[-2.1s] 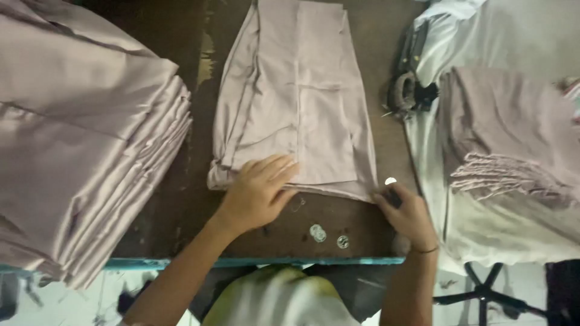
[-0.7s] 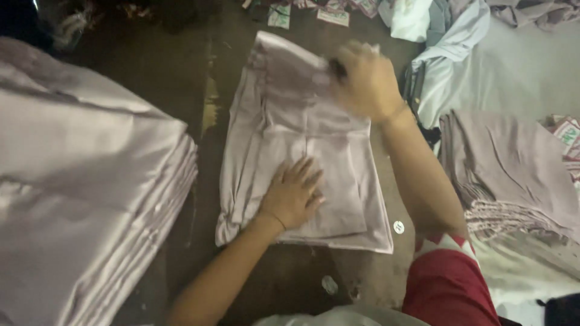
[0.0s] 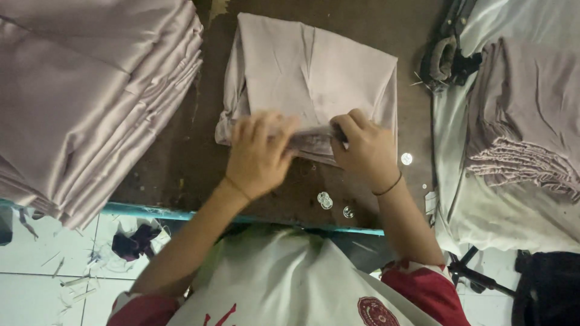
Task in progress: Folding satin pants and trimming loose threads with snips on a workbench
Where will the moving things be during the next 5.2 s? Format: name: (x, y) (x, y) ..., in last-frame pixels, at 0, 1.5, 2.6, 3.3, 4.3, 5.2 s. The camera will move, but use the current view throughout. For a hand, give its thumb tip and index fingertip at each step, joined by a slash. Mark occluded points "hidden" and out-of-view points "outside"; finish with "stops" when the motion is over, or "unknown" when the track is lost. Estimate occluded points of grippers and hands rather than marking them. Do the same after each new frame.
pink satin pants: (310, 86) (328, 89) (335, 86) (310, 108) (303, 107) (300, 149)
blue thread snips: (337, 131) (434, 117) (442, 153) stops
left hand: (289, 150)/(298, 116) (239, 109)/(223, 97) (252, 70)/(242, 38) (171, 152)/(167, 122) (262, 24)/(256, 12) (211, 133)/(200, 110)
right hand: (335, 136)/(335, 125) (428, 119)/(438, 108) (308, 189)/(334, 156) (144, 293)/(125, 240) (341, 249)/(337, 229) (396, 200)/(394, 185)

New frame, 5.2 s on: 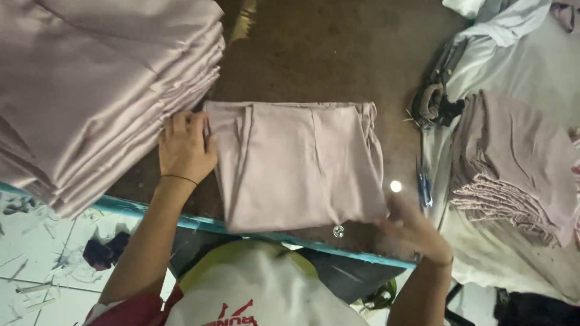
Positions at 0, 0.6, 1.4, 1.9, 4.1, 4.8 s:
pink satin pants: (295, 165) (301, 165) (295, 164) (298, 158) (4, 41) (26, 35)
left hand: (212, 141)/(205, 118) (278, 124)/(278, 90) (276, 126)/(282, 94) (265, 105)/(270, 74) outside (37, 5)/outside
right hand: (381, 222)/(380, 208) (361, 130)/(374, 127) (314, 175)/(310, 172) (371, 146)/(374, 127) outside outside

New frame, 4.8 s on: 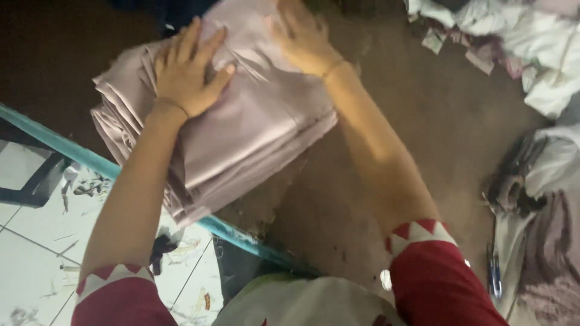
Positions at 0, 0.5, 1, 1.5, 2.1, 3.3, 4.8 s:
pink satin pants: (240, 100) (267, 90) stops
pink satin pants: (548, 245) (548, 245) (548, 245) (548, 245) (573, 251) (576, 245) (569, 244)
blue thread snips: (495, 270) (495, 270) (498, 276) (501, 282) outside (565, 269) (561, 277)
left hand: (232, 68)/(223, 30) (328, 157)/(321, 107) (363, 234)/(369, 206) (362, 233)/(367, 204) (358, 233)/(362, 204) (351, 224)/(353, 197) (353, 228)/(356, 201)
right hand: (269, 22)/outside (455, 247)/(480, 233) (474, 259)/(510, 259) (499, 287)/(504, 283) outside (559, 273)/outside (551, 282)/(579, 281)

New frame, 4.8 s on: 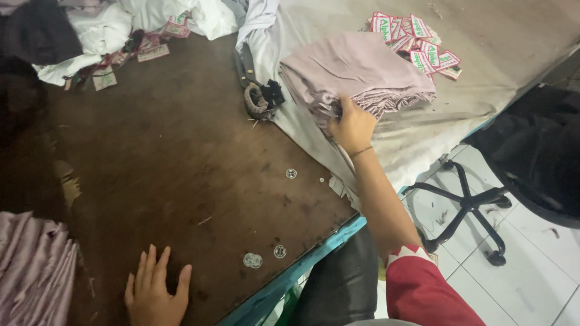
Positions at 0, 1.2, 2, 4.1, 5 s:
pink satin pants: (353, 71) (231, 205) (173, 206) hidden (166, 195)
blue thread snips: (335, 109) (284, 151) (229, 197) (252, 136) (249, 136)
left hand: (188, 269)/(168, 249) (160, 216)/(124, 193) (181, 274)/(166, 248) unknown
right hand: (336, 119)/(340, 100) (277, 158)/(288, 160) (240, 226)/(233, 199) (245, 138)/(249, 136) (247, 138)/(245, 132)

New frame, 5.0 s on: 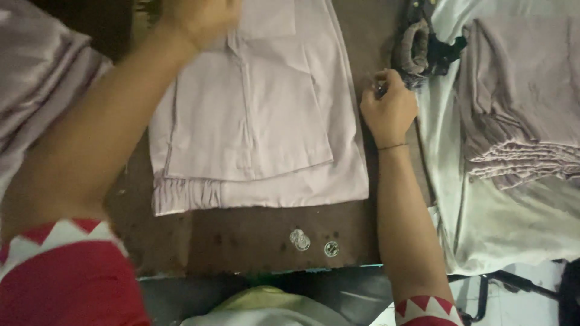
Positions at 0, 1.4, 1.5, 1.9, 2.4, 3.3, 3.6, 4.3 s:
pink satin pants: (258, 104) (250, 128) (251, 129) (249, 127) (248, 125) (232, 134) stops
blue thread snips: (380, 88) (264, 177) (263, 173) (279, 144) (265, 157) (270, 157) stops
left hand: (256, 26)/(253, 18) (234, 186)/(237, 161) (233, 185)/(236, 162) (236, 164)/(237, 153) (242, 162)/(252, 189) (226, 164)/(229, 205) (229, 165)/(232, 206) (229, 168)/(233, 207)
right hand: (375, 88)/(378, 78) (254, 189)/(255, 169) (264, 177)/(258, 168) (264, 154)/(269, 157) (254, 164)/(252, 162) (257, 169)/(272, 152) (253, 165)/(270, 157) (257, 166)/(270, 157)

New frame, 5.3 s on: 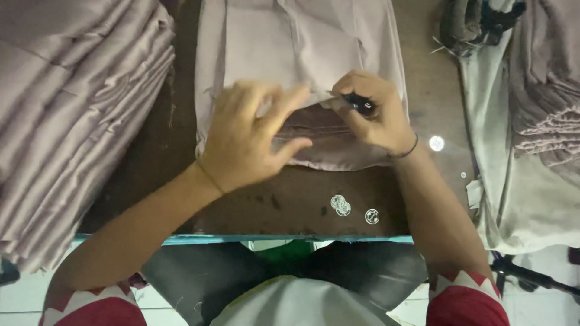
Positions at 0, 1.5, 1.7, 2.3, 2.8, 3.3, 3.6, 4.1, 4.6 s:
pink satin pants: (301, 72) (308, 81) (306, 80) (305, 78) (310, 66) (315, 42) (318, 51) stops
blue thread snips: (353, 101) (370, 87) (372, 84) (372, 70) (372, 74) (370, 73) (367, 76) (366, 74) (368, 70)
left hand: (314, 143)/(305, 87) (295, 66)/(273, 86) (270, 44)/(264, 65) (263, 26)/(258, 41) (340, 88)/(339, 79) (332, 89)/(333, 85) (336, 94)/(338, 89) (331, 95)/(332, 92) (324, 80)/(326, 84)
right hand: (332, 100)/(331, 107) (345, 106)/(350, 82) (354, 91)/(356, 77) (360, 88)/(367, 88) (352, 89)/(362, 87) (354, 90)/(357, 83) (350, 94)/(355, 87) (349, 91)/(355, 86) (352, 88)/(355, 84)

